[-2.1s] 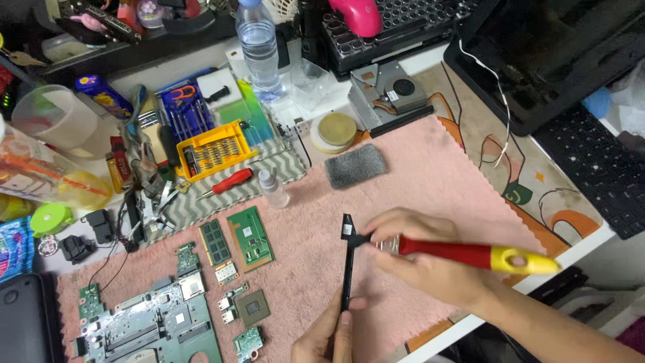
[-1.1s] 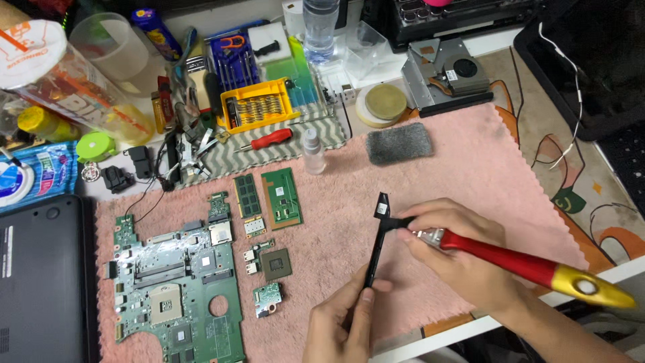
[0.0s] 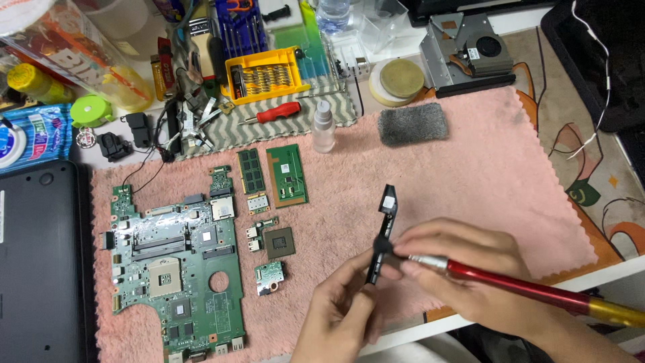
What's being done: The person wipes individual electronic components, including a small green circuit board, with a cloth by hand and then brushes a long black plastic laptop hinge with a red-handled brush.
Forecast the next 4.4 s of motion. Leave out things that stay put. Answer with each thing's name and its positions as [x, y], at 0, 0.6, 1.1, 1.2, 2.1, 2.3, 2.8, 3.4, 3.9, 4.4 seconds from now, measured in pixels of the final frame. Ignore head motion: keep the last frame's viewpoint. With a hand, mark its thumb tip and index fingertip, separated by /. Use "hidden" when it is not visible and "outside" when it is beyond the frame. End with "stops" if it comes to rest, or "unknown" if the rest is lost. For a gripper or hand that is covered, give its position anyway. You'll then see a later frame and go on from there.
long black plastic laptop hinge cover: [373, 270] [364, 255] [360, 249] [362, 250] [373, 256] [371, 254] [381, 250] [368, 251] [382, 261] [381, 254]
red-handled brush with yellow tip: [514, 286] [489, 274] [477, 284] [499, 265] [503, 248] [502, 215] [564, 177] [578, 177] [533, 201] [520, 210]
left hand: [375, 290]/[389, 250] [365, 272]/[375, 238] [361, 272]/[372, 228] [364, 270]/[373, 235] [355, 291]/[374, 245] [348, 281]/[371, 246] [382, 274]/[376, 234] [376, 257]/[361, 213] [392, 274]/[382, 223] [392, 275]/[379, 227]
right hand: [406, 268]/[400, 254] [385, 272]/[383, 265] [384, 261]/[378, 252] [395, 244]/[392, 237] [422, 221]/[416, 210] [416, 211]/[412, 197] [462, 160]/[461, 145] [468, 177]/[463, 164] [418, 198]/[416, 195] [412, 195]/[408, 191]

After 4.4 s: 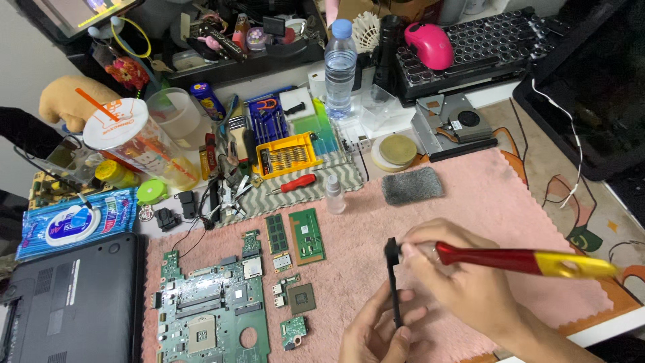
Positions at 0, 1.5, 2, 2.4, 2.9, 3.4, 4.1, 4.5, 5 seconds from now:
long black plastic laptop hinge cover: [396, 308] [390, 316] [393, 313] [394, 322] [390, 326] [387, 330] [384, 333] [382, 330] [379, 331]
red-handled brush with yellow tip: [501, 259] [500, 245] [500, 243] [519, 271] [509, 263] [503, 267] [491, 307] [480, 283] [478, 303]
left hand: [408, 328]/[392, 281] [395, 297]/[378, 253] [397, 297]/[388, 257] [398, 301]/[385, 260] [391, 301]/[379, 261] [385, 303]/[375, 264] [356, 287]/[378, 260] [357, 281]/[376, 264] [354, 287]/[368, 262]
right hand: [410, 251]/[407, 247] [402, 240]/[400, 236] [408, 240]/[404, 238] [410, 253]/[407, 247] [406, 258]/[402, 254] [402, 257]/[402, 257] [396, 287]/[392, 276] [389, 288]/[383, 278] [385, 296]/[381, 284]

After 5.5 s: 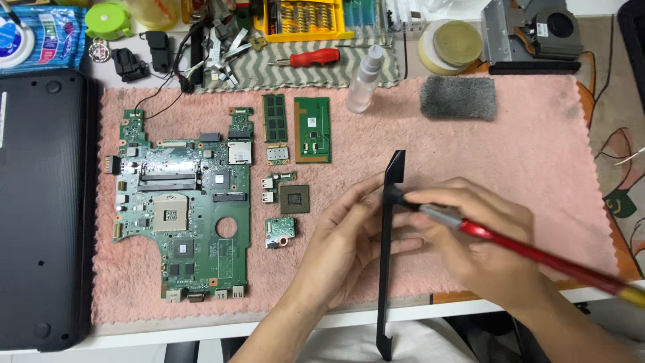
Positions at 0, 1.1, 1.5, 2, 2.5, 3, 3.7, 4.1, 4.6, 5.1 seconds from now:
long black plastic laptop hinge cover: [385, 254] [383, 256] [374, 254] [388, 247] [387, 233] [382, 208] [410, 220] [418, 228] [412, 227] [404, 226]
red-handled brush with yellow tip: [519, 248] [518, 243] [510, 256] [519, 277] [519, 289] [542, 230] [608, 237] [588, 235] [566, 241] [571, 250]
left hand: [377, 197]/[389, 179] [374, 232]/[387, 179] [363, 222]/[371, 177] [356, 219]/[404, 190] [367, 197]/[395, 167] [389, 166]/[410, 155] [383, 149]/[457, 145] [391, 157]/[470, 162] [383, 154]/[462, 160] [375, 149]/[457, 158]
right hand: [425, 217]/[409, 200] [414, 219]/[409, 208] [399, 244]/[392, 235] [416, 229]/[412, 218] [405, 233]/[401, 221] [431, 201]/[419, 181] [469, 206]/[457, 192] [453, 213]/[450, 201] [440, 221]/[439, 212] [429, 224]/[430, 211]

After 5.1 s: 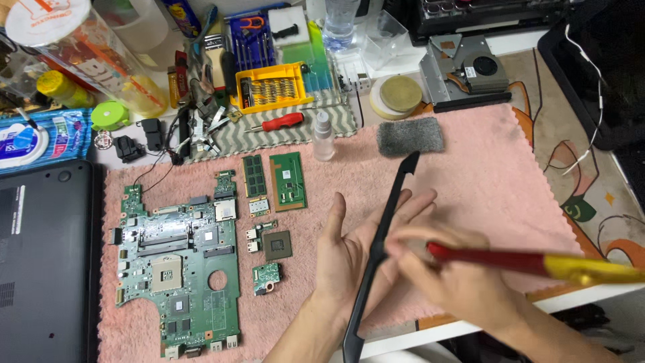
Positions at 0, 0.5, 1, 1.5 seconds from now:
long black plastic laptop hinge cover: [375, 258] [373, 252] [377, 237] [371, 232]
red-handled brush with yellow tip: [509, 261] [490, 280] [476, 309] [519, 288]
left hand: [339, 193]/[411, 191] [335, 188]/[408, 184] [377, 195]/[388, 174] [366, 186]/[374, 192]
right hand: [391, 253]/[391, 242] [385, 279]/[383, 261] [380, 322]/[375, 308] [419, 298]/[419, 323]

